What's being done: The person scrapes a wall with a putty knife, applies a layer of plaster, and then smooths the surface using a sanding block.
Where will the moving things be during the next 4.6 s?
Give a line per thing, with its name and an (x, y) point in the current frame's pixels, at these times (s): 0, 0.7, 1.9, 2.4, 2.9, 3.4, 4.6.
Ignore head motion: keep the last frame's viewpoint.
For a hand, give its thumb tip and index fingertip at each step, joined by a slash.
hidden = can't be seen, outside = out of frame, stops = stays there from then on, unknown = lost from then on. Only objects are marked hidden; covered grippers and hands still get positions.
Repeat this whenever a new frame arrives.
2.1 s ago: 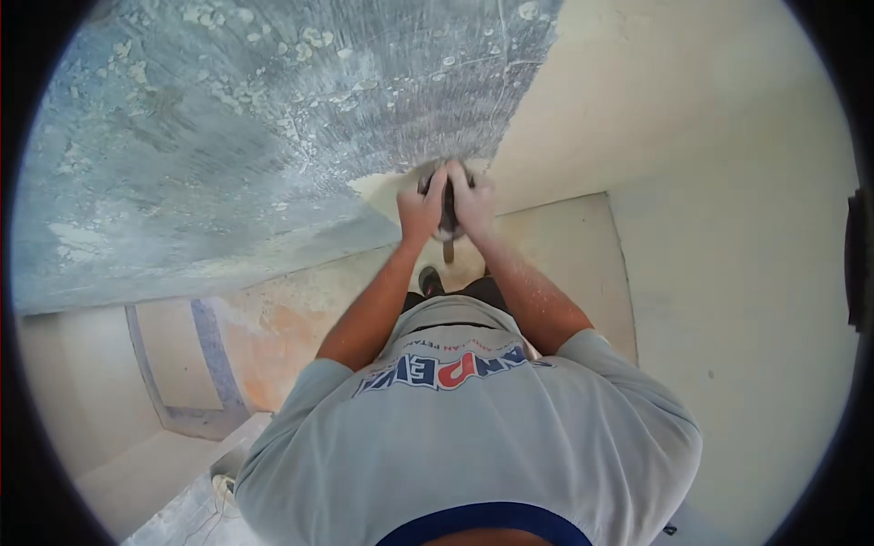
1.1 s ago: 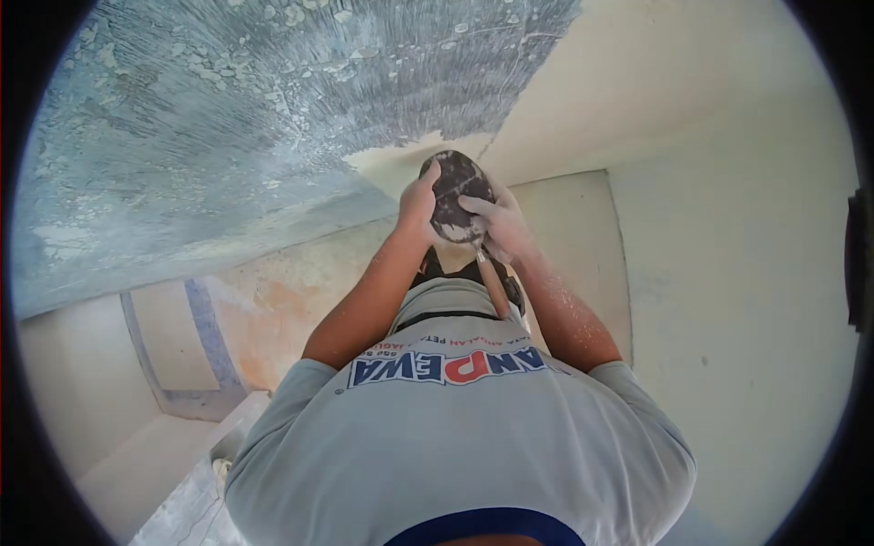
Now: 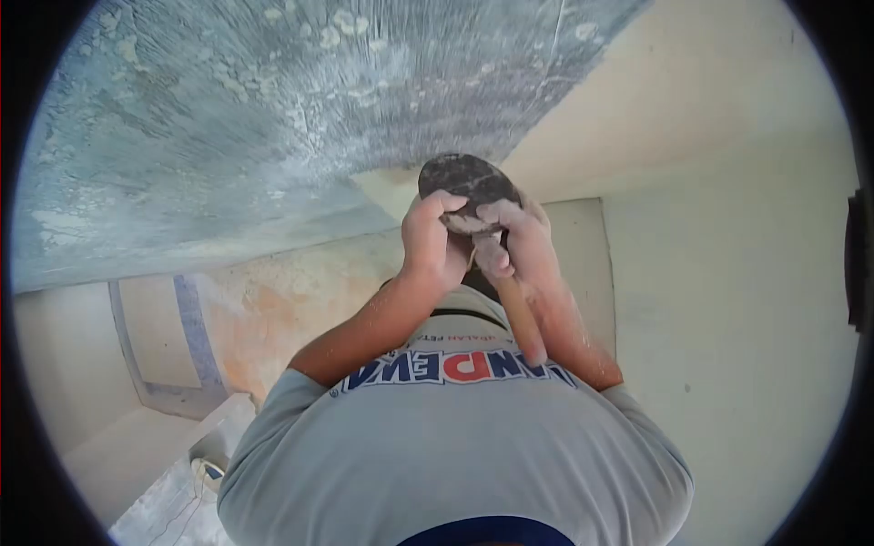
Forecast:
dark oval trowel with wooden handle: (466, 191) (458, 195) (454, 224) (441, 208) (446, 204) (444, 210) (448, 218)
left hand: (454, 190)/(468, 181) (444, 195)/(457, 186) (441, 204)/(449, 205) (433, 186)/(437, 200) (438, 181)/(439, 197) (437, 189)/(438, 200) (443, 188)/(442, 199)
right hand: (488, 202)/(477, 195) (470, 205)/(465, 198) (457, 204)/(466, 215) (448, 187)/(444, 200) (452, 180)/(452, 196) (451, 186)/(452, 204) (457, 187)/(457, 201)

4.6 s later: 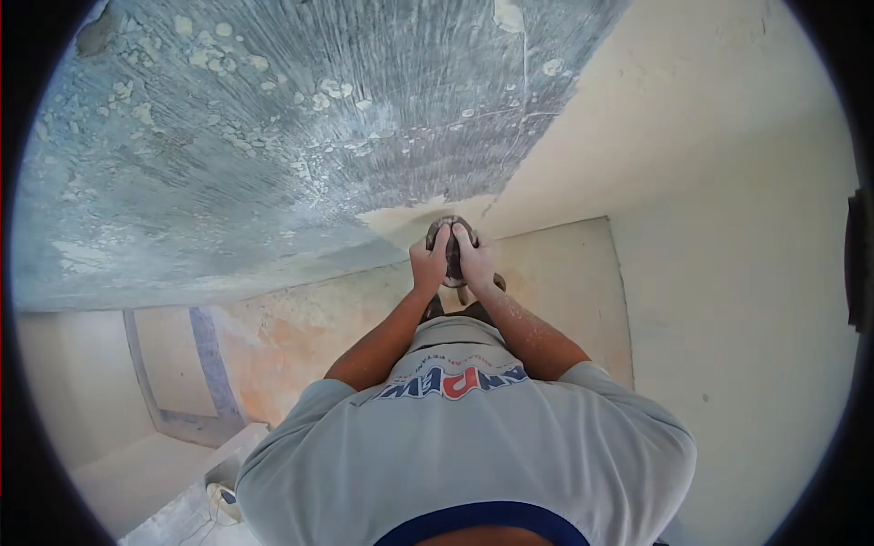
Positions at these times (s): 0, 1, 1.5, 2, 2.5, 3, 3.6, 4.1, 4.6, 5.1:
dark oval trowel with wooden handle: (452, 251) (446, 251) (444, 242) (442, 238) (448, 243) (446, 239) (444, 251) (438, 240) (442, 251) (438, 242)
left hand: (445, 223)/(445, 233) (436, 224)/(436, 235) (436, 215)/(437, 223) (435, 211)/(436, 212) (440, 218)/(440, 225) (439, 210)/(438, 217) (437, 225)/(438, 225) (431, 213)/(433, 218) (434, 219)/(435, 225) (431, 211)/(431, 219)
right hand: (459, 221)/(460, 234) (451, 227)/(454, 241) (452, 216)/(450, 220) (451, 208)/(448, 220) (453, 215)/(451, 231) (457, 207)/(456, 232) (452, 220)/(453, 242) (447, 211)/(444, 226) (451, 219)/(450, 238) (444, 205)/(451, 231)

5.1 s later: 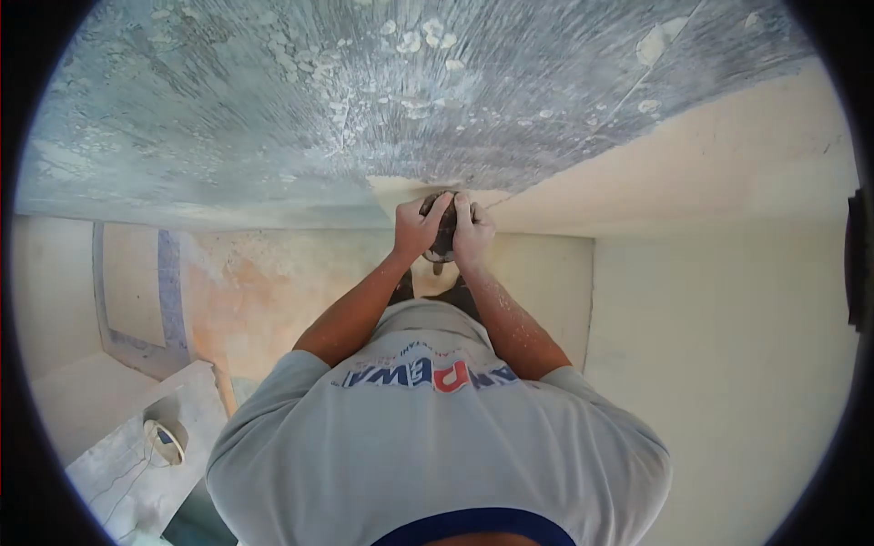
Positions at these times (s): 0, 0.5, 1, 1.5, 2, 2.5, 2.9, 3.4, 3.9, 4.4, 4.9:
left hand: (447, 193)/(442, 201) (451, 191)/(443, 200) (448, 204)/(443, 211) (440, 193)/(433, 203) (443, 201)/(439, 205) (451, 196)/(443, 207) (445, 205)/(439, 213) (444, 195)/(437, 203) (438, 226)/(440, 228) (442, 210)/(442, 215) (437, 215)/(436, 221)
right hand: (462, 191)/(460, 219) (464, 191)/(461, 212) (457, 209)/(454, 224) (456, 197)/(448, 202) (452, 205)/(447, 218) (468, 198)/(461, 215) (456, 208)/(452, 226) (462, 194)/(455, 209) (450, 222)/(443, 225) (456, 204)/(445, 216) (452, 209)/(448, 221)

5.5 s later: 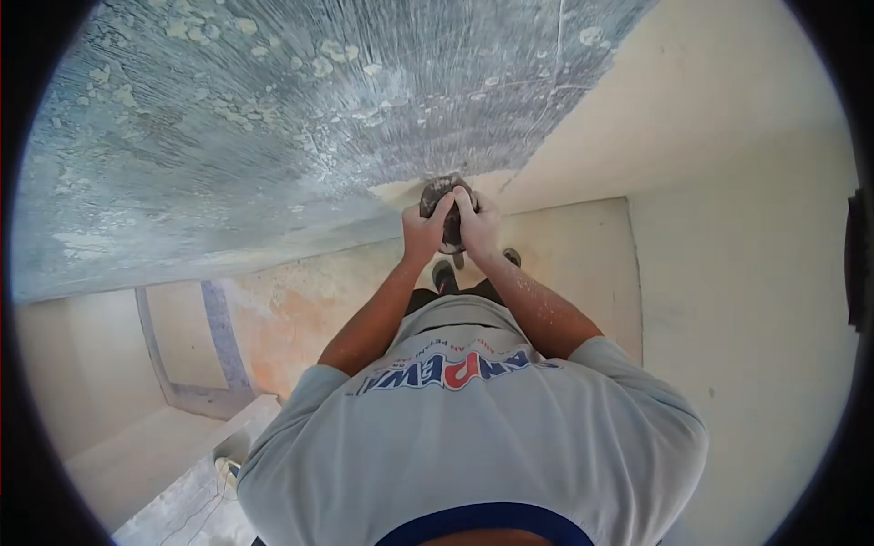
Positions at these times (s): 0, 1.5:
dark oval trowel with wooden handle: (449, 214) (450, 232)
right hand: (459, 189)/(454, 203) (463, 231)/(463, 233)

